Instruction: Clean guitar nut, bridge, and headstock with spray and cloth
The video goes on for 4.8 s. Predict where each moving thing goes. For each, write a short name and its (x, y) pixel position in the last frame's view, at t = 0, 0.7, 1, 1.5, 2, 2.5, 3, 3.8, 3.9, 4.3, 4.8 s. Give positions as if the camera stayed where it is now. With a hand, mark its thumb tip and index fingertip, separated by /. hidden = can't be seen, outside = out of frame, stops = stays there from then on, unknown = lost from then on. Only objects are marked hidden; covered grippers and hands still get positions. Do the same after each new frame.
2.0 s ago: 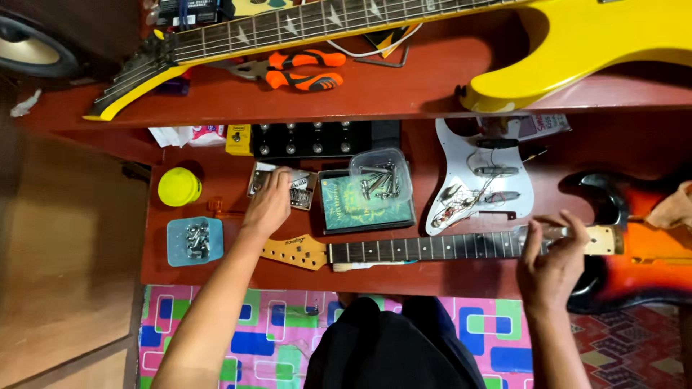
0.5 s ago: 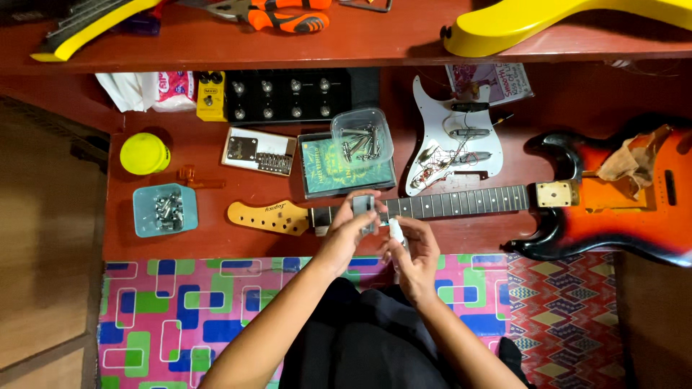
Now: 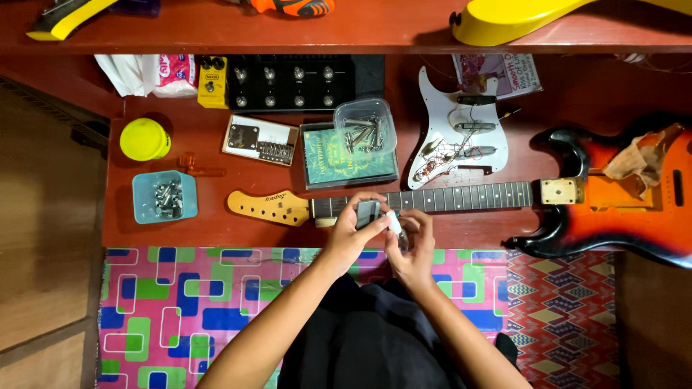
small clear spray bottle: (396, 226) (392, 222) (388, 219) (388, 215) (372, 216) (374, 220) (379, 222) (375, 221) (376, 222) (373, 209) (271, 176)
grey metal tremolo block: (369, 213) (365, 203) (364, 203) (367, 204) (368, 198) (367, 207) (368, 215) (370, 211) (371, 211) (342, 219) (265, 226)
left hand: (391, 221)/(384, 199) (387, 206)/(380, 183) (386, 205)/(379, 187) (358, 182)/(379, 186) (369, 166)/(376, 178) (358, 195)/(380, 187) (362, 203)/(376, 195) (324, 194)/(370, 187) (323, 193)/(371, 187) (316, 204)/(339, 192) (243, 223)/(257, 204)
right hand: (389, 231)/(405, 212) (381, 234)/(392, 198) (380, 232)/(387, 198) (379, 233)/(383, 194) (369, 227)/(369, 197) (370, 234)/(369, 204) (376, 242)/(376, 205) (376, 240)/(372, 212) (377, 240)/(374, 210) (363, 226)/(371, 202) (268, 187)/(272, 174)

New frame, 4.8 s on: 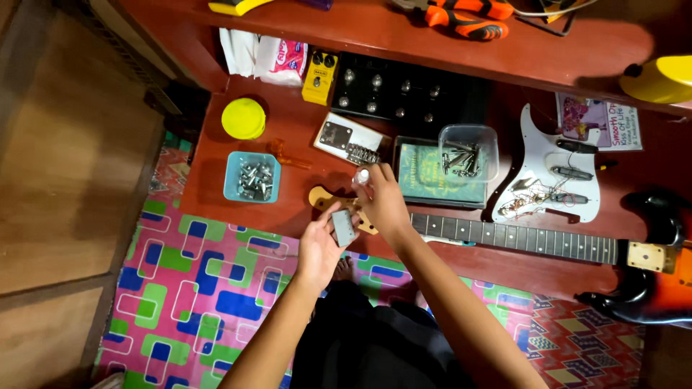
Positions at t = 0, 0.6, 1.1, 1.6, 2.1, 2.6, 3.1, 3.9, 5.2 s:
grey metal tremolo block: (344, 227) (368, 233) (513, 265) (635, 282) (618, 279) (601, 276) (584, 273) hidden (557, 243)
brown cleaning cloth: outside outside outside outside (626, 267) (607, 259) (587, 253) (626, 264) (591, 265)
left hand: (326, 220)/(339, 203) (352, 223)/(368, 208) (500, 255)/(517, 239) (621, 270)/(635, 254) (583, 246)/(593, 246) (574, 244)/(589, 244) (583, 257)/(574, 238) (580, 239)/(595, 240) (545, 231)/(565, 230)
right hand: (354, 190)/(363, 177) (383, 213)/(387, 191) (688, 279)/outside outside (631, 301)/(637, 274) (610, 306)/(615, 272) (602, 281)/(612, 263) (594, 291)/(592, 274) (593, 297)/(586, 274)

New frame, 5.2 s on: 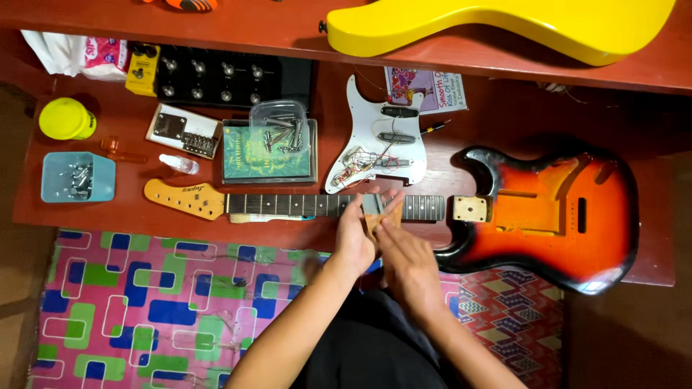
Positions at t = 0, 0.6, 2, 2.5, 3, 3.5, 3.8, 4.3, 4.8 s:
grey metal tremolo block: (372, 204) hidden hidden (377, 224) (383, 196) (376, 208) (387, 224) (390, 206) (389, 194)
brown cleaning cloth: (383, 220) (402, 235) (375, 202) (384, 204) (395, 200) (396, 242) (398, 232) (402, 215) (401, 230)
left hand: (359, 193)/(378, 190) (385, 208)/(397, 206) (371, 210)/(376, 216) (374, 213)/(371, 226) (389, 206)/(389, 207) (393, 221)/(378, 196) (389, 226)/(392, 204) (395, 208)/(392, 185) (396, 199)/(389, 185)
right hand: (383, 250)/(376, 229) (411, 218)/(403, 213) (385, 220)/(373, 208) (396, 219)/(384, 210) (399, 217)/(396, 204) (396, 216)/(399, 206) (394, 215)/(391, 205) (405, 209)/(411, 194) (395, 217)/(405, 201)

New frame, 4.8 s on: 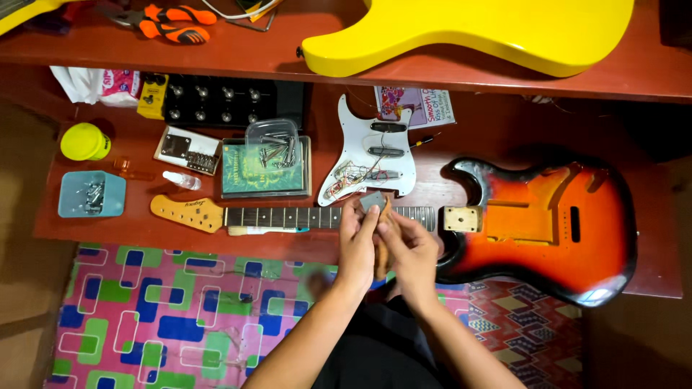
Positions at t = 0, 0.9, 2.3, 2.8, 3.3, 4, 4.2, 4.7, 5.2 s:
grey metal tremolo block: (372, 203) (391, 209) (249, 225) (187, 231) (125, 236) (106, 211) (118, 206) (143, 194) (163, 185)
brown cleaning cloth: (384, 238) (406, 215) (258, 235) (142, 234) (102, 239) (58, 218) (56, 213) (70, 236) (127, 237)
left hand: (378, 208)/(373, 195) (399, 217)/(394, 196) (280, 234)/(270, 223) (208, 248)/(208, 238) (159, 242)/(160, 241) (129, 232)/(127, 237) (127, 239)/(129, 245) (108, 229)/(116, 229) (166, 190)/(172, 192)
right hand: (378, 225)/(388, 210) (402, 208)/(407, 198) (294, 226)/(300, 215) (211, 230)/(219, 218) (162, 243)/(169, 237) (119, 233)/(129, 230) (121, 226)/(125, 219) (132, 232)/(141, 226) (167, 238)/(174, 242)

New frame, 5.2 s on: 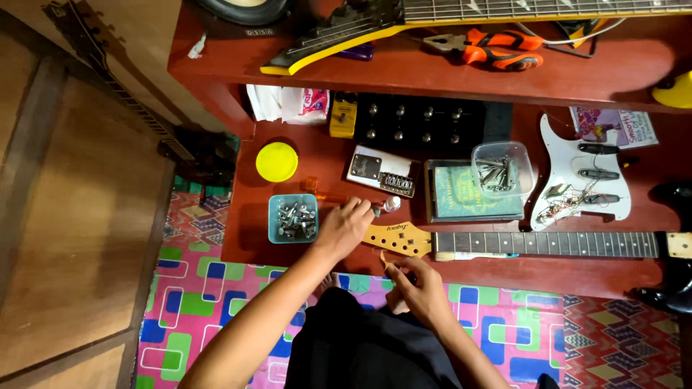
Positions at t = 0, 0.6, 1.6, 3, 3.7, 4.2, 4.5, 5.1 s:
small clear spray bottle: (391, 204) (391, 204) (391, 204) (427, 222) (419, 260) (416, 246) (414, 245) (403, 251)
brown cleaning cloth: (391, 272) (406, 270) (418, 232) (426, 229) stops
chrome guitar bridge: (397, 184) (397, 184) (397, 184) (396, 183) (402, 229) (396, 228) (396, 232) (402, 237)
left hand: (360, 214)/(365, 216) (364, 209)/(367, 211) (363, 214)/(369, 205) (398, 183)/(403, 175) (400, 228)/(414, 216) (392, 219)/(407, 217) (391, 221)/(409, 218) (391, 228)/(409, 224)
right hand: (390, 268)/(389, 270) (404, 257)/(400, 252) (413, 220)/(423, 216) (421, 237)/(429, 206) (398, 257)/(424, 245) (406, 254)/(416, 227) (408, 250)/(409, 224) (389, 258)/(390, 237)

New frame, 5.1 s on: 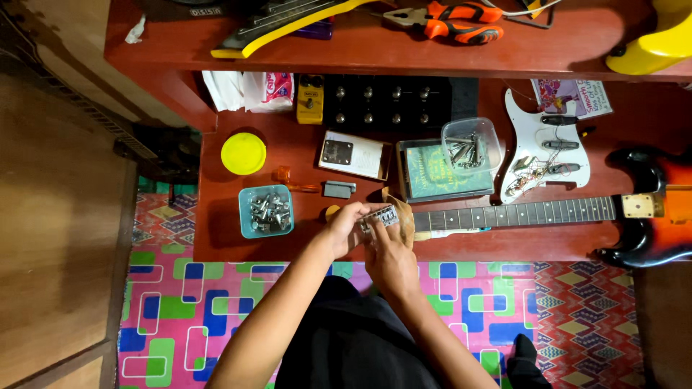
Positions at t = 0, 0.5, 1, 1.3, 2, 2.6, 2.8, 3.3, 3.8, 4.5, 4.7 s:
small clear spray bottle: (381, 232) (392, 230) (381, 228) (386, 231) (390, 200) (394, 174) (377, 153) (365, 151) stops
brown cleaning cloth: (402, 217) (402, 217) (402, 217) (402, 217) (402, 217) (402, 217) (402, 217) (366, 214) (388, 212) (373, 214) (374, 209)
chrome guitar bridge: (379, 218) (373, 212) (365, 214) (365, 218) (372, 217) (362, 216) (354, 216) (354, 221) (356, 225) (355, 229) (355, 223)
left hand: (368, 210)/(385, 205) (368, 217)/(376, 198) (370, 212)/(378, 204) (363, 197)/(376, 202) (362, 203)/(372, 212) (352, 195)/(374, 200) (342, 200)/(366, 200) (343, 204)/(361, 210) (347, 210)/(369, 211) (358, 207)/(371, 215) (354, 202)/(369, 209)
right hand: (368, 240)/(367, 219) (387, 240)/(388, 211) (379, 240)/(375, 209) (381, 240)/(381, 204) (366, 243)/(362, 211) (384, 186)/(392, 166) (366, 161)/(375, 146) (384, 212)/(401, 198) (405, 222)/(407, 231) (361, 250)/(359, 223) (361, 245)/(364, 215)

